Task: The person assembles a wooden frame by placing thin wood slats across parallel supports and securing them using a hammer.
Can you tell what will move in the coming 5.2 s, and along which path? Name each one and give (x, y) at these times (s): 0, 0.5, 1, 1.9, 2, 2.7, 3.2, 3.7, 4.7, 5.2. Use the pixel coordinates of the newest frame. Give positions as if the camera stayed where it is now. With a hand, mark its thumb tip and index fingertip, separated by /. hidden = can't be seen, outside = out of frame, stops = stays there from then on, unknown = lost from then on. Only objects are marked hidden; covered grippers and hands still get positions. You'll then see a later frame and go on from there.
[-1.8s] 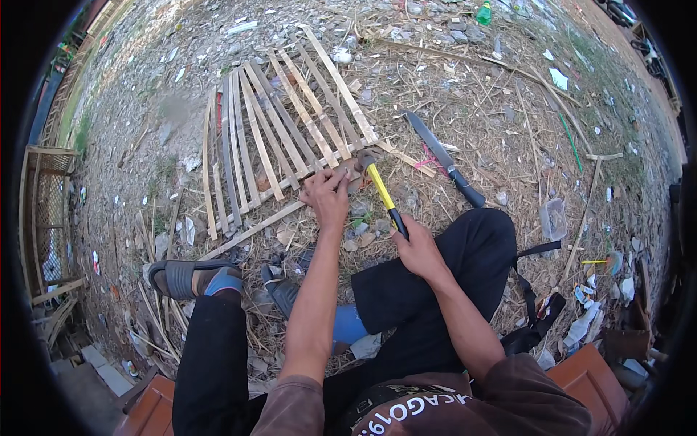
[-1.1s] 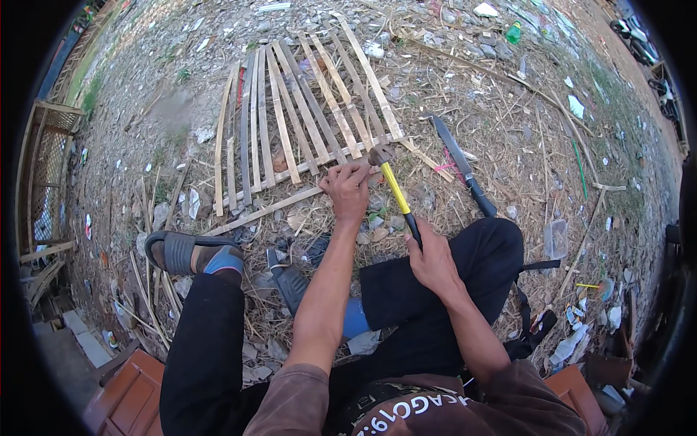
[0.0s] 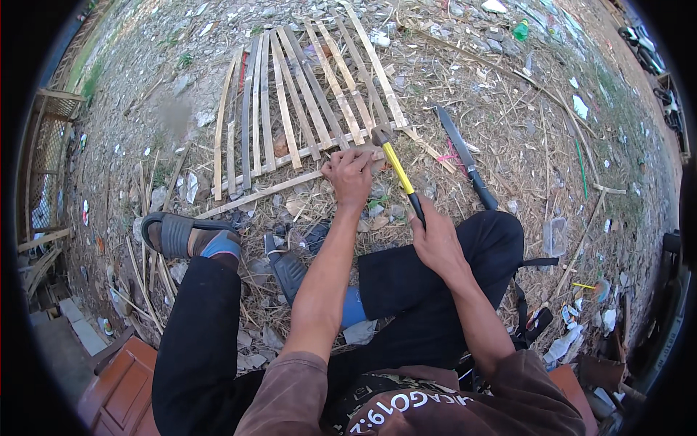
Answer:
claw hammer with yellow and black handle: (403, 178) (401, 176) (409, 170) (416, 182) (407, 184) (427, 163) (407, 174) (405, 179) (412, 173) (420, 179)
left hand: (370, 159)/(370, 155) (371, 159)/(370, 155) (370, 160)/(368, 156) (334, 176)/(331, 167) (330, 176)/(332, 167) (332, 170)/(335, 158) (332, 171)/(332, 159) (335, 170)/(335, 159) (330, 169)/(329, 159) (352, 169)/(353, 149)
right hand: (414, 216)/(417, 197) (412, 215)/(415, 197) (415, 215)/(419, 196) (418, 220)/(423, 205) (413, 224)/(419, 209) (431, 201)/(435, 187) (417, 213)/(421, 202) (410, 214)/(417, 204) (404, 213)/(412, 207) (409, 216)/(411, 216)

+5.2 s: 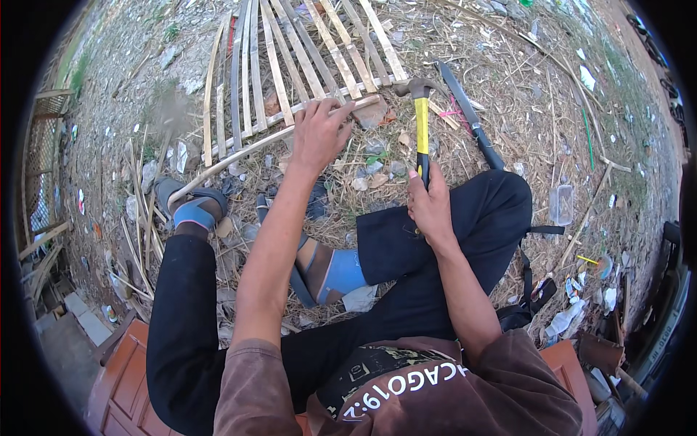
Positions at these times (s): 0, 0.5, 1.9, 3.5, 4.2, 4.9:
long thin wood slat: (272, 137) (279, 142) (283, 144) stops
left hand: (349, 125)/(350, 104) (364, 116)/(357, 104) (355, 101)/(356, 100) (350, 108)/(351, 101) (375, 83)/(373, 77) (345, 132)/(344, 117)
right hand: (410, 174)/(413, 174) (404, 170)/(411, 174) stops

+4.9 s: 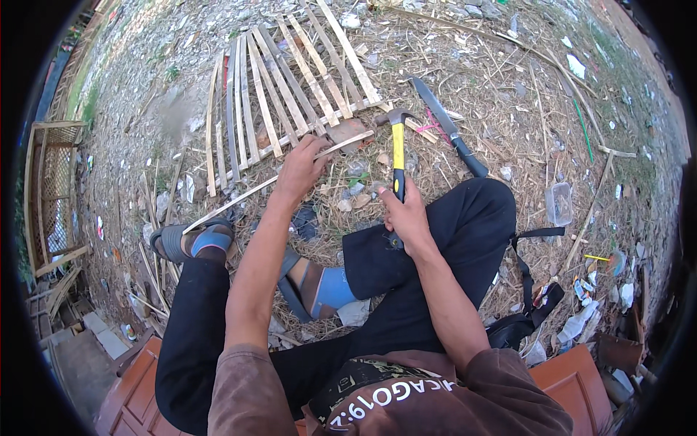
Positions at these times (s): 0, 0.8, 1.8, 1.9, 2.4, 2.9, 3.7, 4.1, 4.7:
claw hammer with yellow and black handle: (399, 155) (395, 154) (395, 155) (395, 155) (395, 156) (389, 147) (385, 145) (388, 138) (385, 144)
left hand: (330, 158)/(328, 143) (342, 123)/(335, 106) (352, 120)/(350, 120) (353, 121)/(349, 120) (355, 124)/(350, 121) (358, 129)/(357, 123) stops
right hand: (379, 188)/(390, 192) (378, 190)/(391, 194) (377, 190)/(388, 191) (377, 190)/(387, 191) (377, 190)/(387, 192) (398, 187)/(405, 182) (399, 180)/(405, 168) stops

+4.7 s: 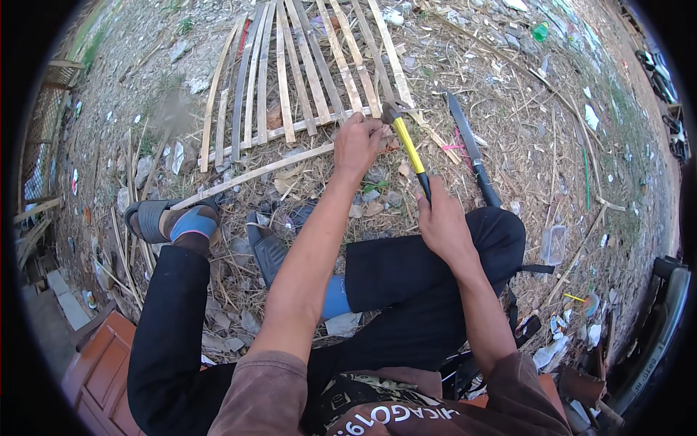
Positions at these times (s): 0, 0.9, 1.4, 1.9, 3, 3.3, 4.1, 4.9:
claw hammer with yellow and black handle: (412, 154) (424, 139) (427, 139) (409, 152) (431, 132) (426, 140) (455, 143) (450, 144)
long thin wood slat: (281, 163) (277, 161) (280, 161) (279, 162) (281, 157) (282, 160) (267, 139) (265, 153)
left hand: (382, 130)/(381, 126) (378, 129)/(374, 124) (383, 124)/(379, 121) (382, 128)/(378, 122) (379, 126)/(377, 121) (377, 131)/(375, 126) (308, 123)/(310, 112) (309, 147)/(317, 132)
right hand: (420, 193)/(427, 183) (423, 184)/(433, 179) (428, 180)/(439, 176) (420, 188)/(429, 180) (425, 185)/(436, 179) (426, 184)/(436, 181) (440, 180)/(441, 186) (436, 183)/(440, 187)

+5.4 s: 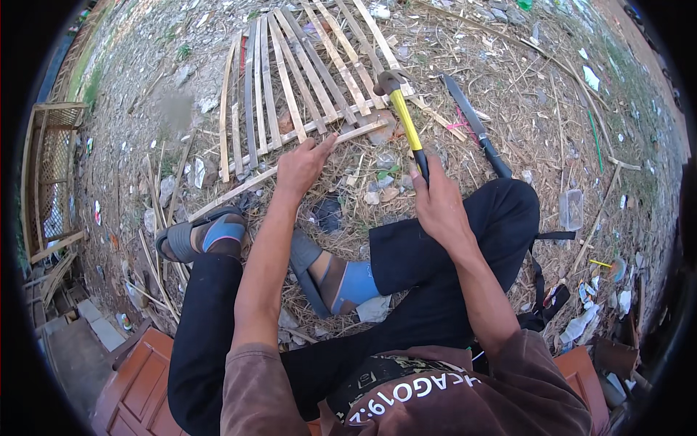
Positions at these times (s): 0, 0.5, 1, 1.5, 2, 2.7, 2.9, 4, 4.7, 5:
claw hammer with yellow and black handle: (409, 129) (416, 129) (417, 125) (438, 123) (408, 151) (409, 175) (399, 172) (392, 174) (385, 179) (383, 181)
long thin wood slat: (283, 166) (286, 163) (288, 162) (285, 163) (287, 162) (237, 152) (232, 161) (233, 179) (236, 197) (232, 187)
left hand: (329, 151)/(335, 135) (332, 149)/(337, 133) (332, 146)/(338, 130) (329, 151)/(336, 135) (329, 149)/(339, 132) (294, 127)/(308, 106) (290, 135)/(309, 112) (285, 148)/(298, 126) (297, 160)/(304, 140) (286, 157)/(293, 136)
right hand: (416, 174)/(425, 170) (418, 166)/(429, 162) (419, 163)/(430, 164) (423, 165)/(434, 168) (416, 183)/(426, 183) (423, 217)/(431, 211) (416, 218)/(423, 208) (409, 223)/(418, 214) (401, 226)/(410, 217) (400, 230)/(407, 215)

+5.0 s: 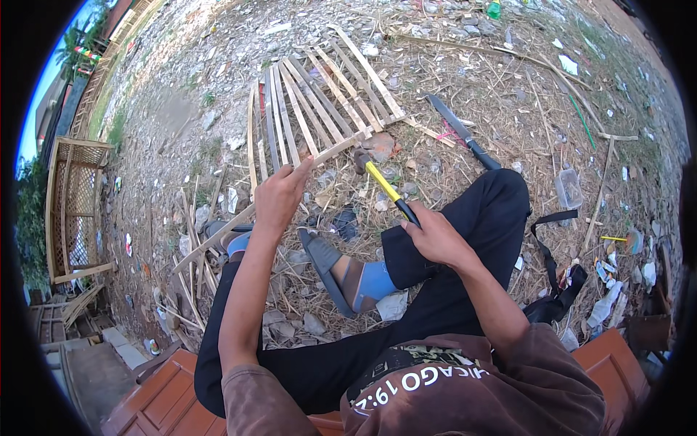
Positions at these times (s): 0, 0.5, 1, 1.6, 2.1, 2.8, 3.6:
claw hammer with yellow and black handle: (386, 186) (396, 183) (407, 182) (415, 181) (415, 179) (292, 157) (285, 154)
long thin wood slat: (264, 202) (269, 205) (271, 212) (269, 213) (260, 209) (154, 227) (170, 205)
left hand: (306, 176)/(310, 159) (311, 184)/(312, 167) (319, 189)/(318, 172) (317, 200)/(320, 180) (298, 192)/(298, 168) (175, 213)/(174, 200) (175, 199)/(166, 191)
right hand: (405, 225)/(410, 214) (418, 218)/(421, 202) (434, 212)/(433, 194) (448, 204)/(441, 186) (450, 198)/(440, 179) (331, 172)/(323, 157) (312, 178)/(313, 166)

